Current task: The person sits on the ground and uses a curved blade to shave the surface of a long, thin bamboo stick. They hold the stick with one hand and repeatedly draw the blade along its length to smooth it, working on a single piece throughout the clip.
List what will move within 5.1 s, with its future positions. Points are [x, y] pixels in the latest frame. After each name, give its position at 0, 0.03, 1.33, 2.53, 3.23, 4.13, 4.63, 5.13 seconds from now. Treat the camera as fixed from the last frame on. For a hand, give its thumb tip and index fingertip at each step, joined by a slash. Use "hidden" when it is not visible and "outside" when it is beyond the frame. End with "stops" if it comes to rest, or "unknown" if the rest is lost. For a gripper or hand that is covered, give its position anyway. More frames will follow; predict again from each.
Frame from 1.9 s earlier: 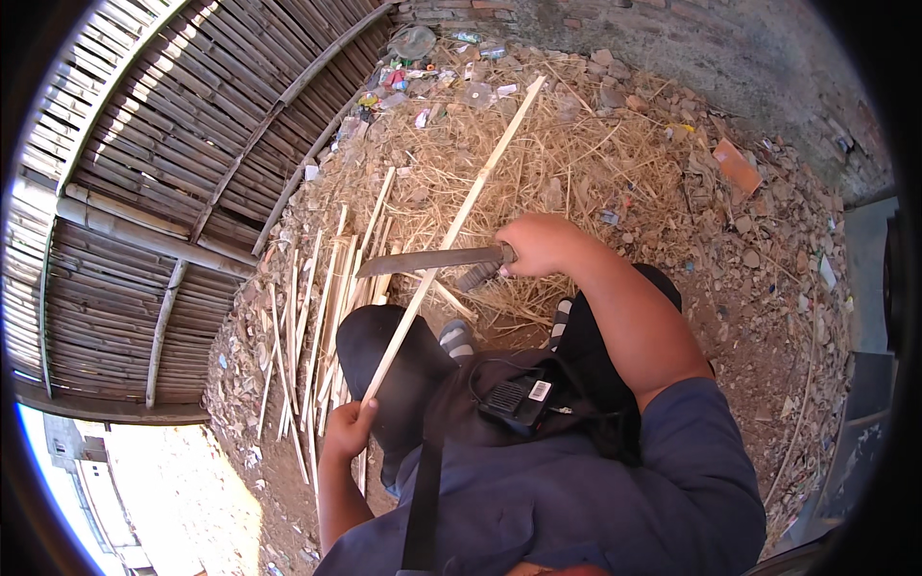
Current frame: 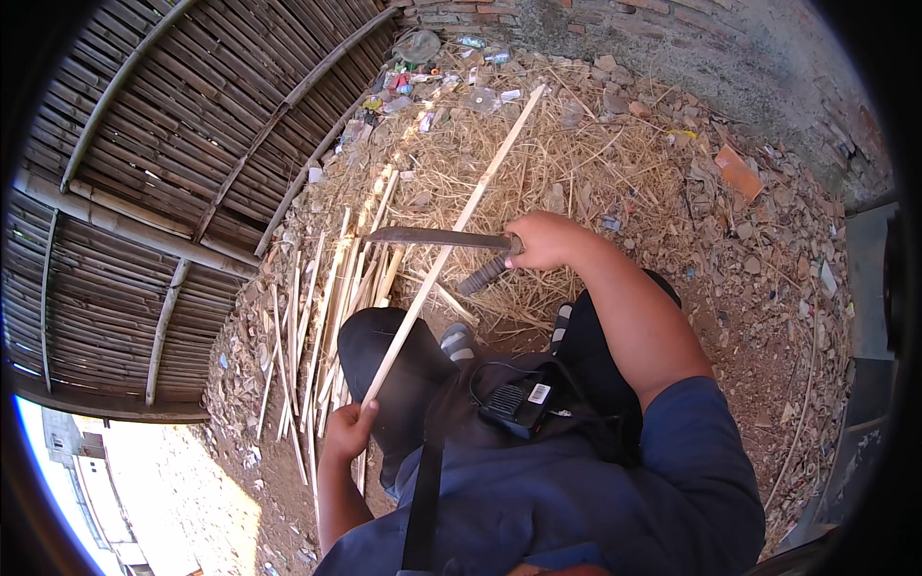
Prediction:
curved machete: [467, 239] [467, 242] [487, 200] [496, 208] [505, 195] [481, 222] [469, 244] [498, 193]
right hand: [511, 262]/[517, 241] [509, 267]/[515, 246] [521, 239]/[530, 219] [536, 244]/[541, 219] [544, 236]/[550, 216] [529, 253]/[531, 230] [517, 271]/[523, 249] [531, 234]/[540, 215]

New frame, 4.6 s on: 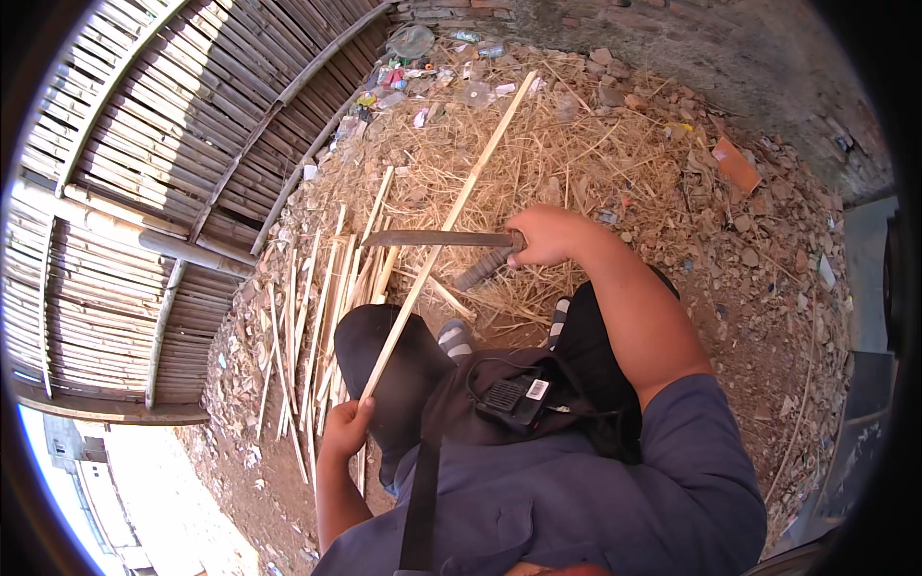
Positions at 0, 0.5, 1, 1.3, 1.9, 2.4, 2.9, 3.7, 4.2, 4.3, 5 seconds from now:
curved machete: [465, 239] [494, 187] [505, 176] [487, 193] [485, 202] [481, 204] [481, 203] [480, 204] [493, 187] [479, 215] [460, 252]
right hand: [514, 265]/[520, 244] [527, 229]/[536, 210] [534, 218]/[545, 202] [525, 231]/[533, 209] [525, 238]/[535, 221] [522, 240]/[532, 218] [522, 240]/[532, 219] [519, 240]/[531, 223] [531, 230]/[540, 212] [523, 250]/[531, 230] [510, 270]/[513, 249]

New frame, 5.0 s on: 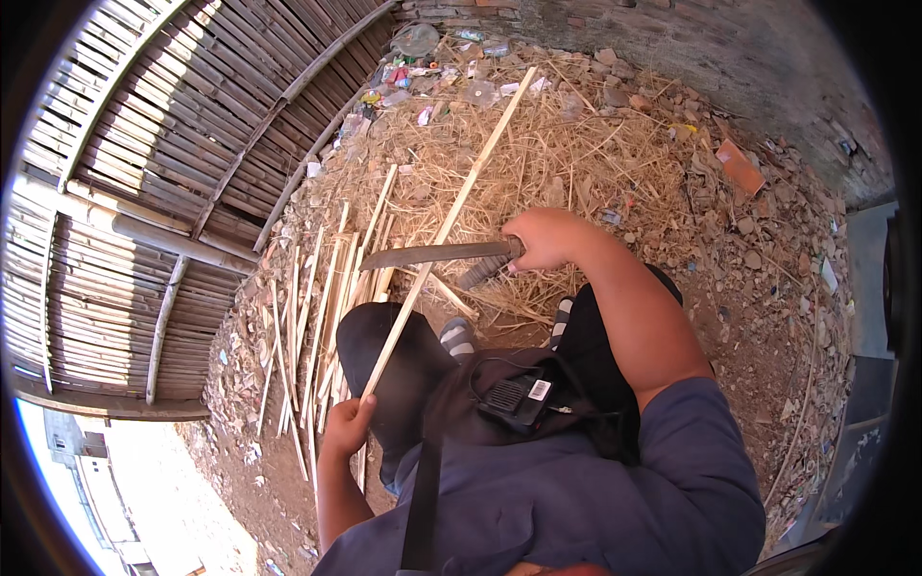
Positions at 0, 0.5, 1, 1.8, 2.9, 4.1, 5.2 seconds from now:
curved machete: [464, 251] [463, 252] [476, 214] [458, 254] [493, 185] [480, 219] [474, 214]
right hand: [514, 270]/[516, 248] [515, 273]/[518, 255] [521, 248]/[529, 233] [510, 269]/[516, 251] [530, 228]/[540, 213] [529, 248]/[533, 233] [521, 248]/[526, 229]

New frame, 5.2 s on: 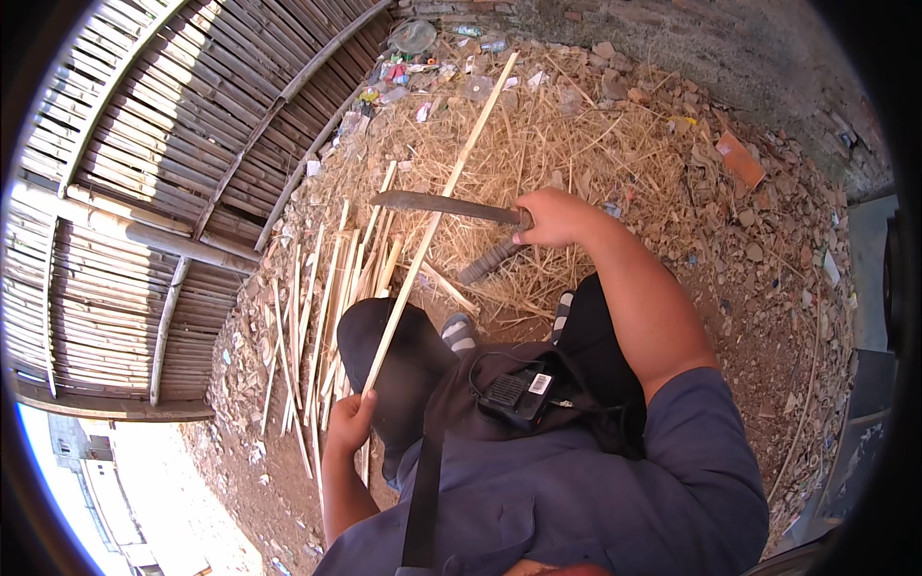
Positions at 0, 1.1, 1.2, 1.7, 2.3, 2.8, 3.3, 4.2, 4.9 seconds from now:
curved machete: [471, 209] [466, 207] [465, 206] [474, 201] [470, 209] [487, 179] [500, 161] [471, 206] [479, 186]
right hand: [519, 242]/[524, 223] [511, 242]/[519, 223] [511, 242]/[518, 222] [516, 234]/[523, 215] [518, 239]/[524, 222] [527, 219]/[536, 203] [530, 206]/[543, 192] [516, 236]/[521, 219] [519, 226]/[528, 210]

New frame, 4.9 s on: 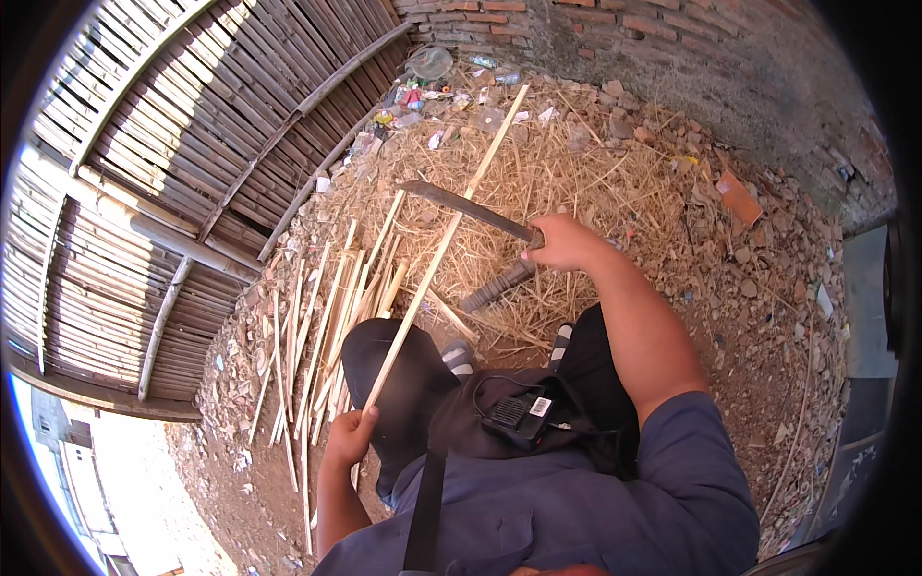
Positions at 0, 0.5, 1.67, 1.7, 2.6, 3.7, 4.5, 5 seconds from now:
curved machete: [491, 217] [473, 254] [477, 241] [475, 243] [490, 230] [508, 207] [474, 250] [497, 216]
right hand: [526, 258]/[536, 243] [519, 280]/[526, 265] [521, 275]/[524, 259] [521, 277]/[523, 261] [529, 265]/[535, 251] [542, 248]/[549, 234] [522, 274]/[526, 257] [532, 254]/[538, 238]

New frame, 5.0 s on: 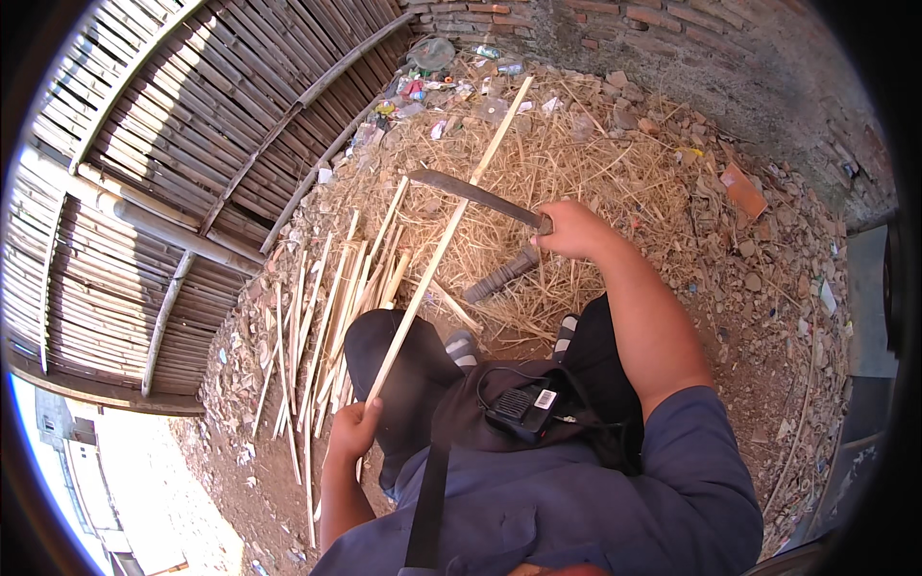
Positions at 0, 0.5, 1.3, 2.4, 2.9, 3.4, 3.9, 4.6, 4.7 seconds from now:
curved machete: [500, 204] [485, 228] [483, 228] [482, 229] [484, 228] [503, 215] [502, 204] [506, 200] [485, 231]
right hand: [535, 243]/[541, 228] [529, 257]/[533, 243] [526, 261]/[531, 245] [526, 265]/[531, 247] [525, 262]/[529, 244] [543, 250]/[550, 237] [542, 244]/[548, 229] [544, 242]/[551, 228] [534, 262]/[538, 246]

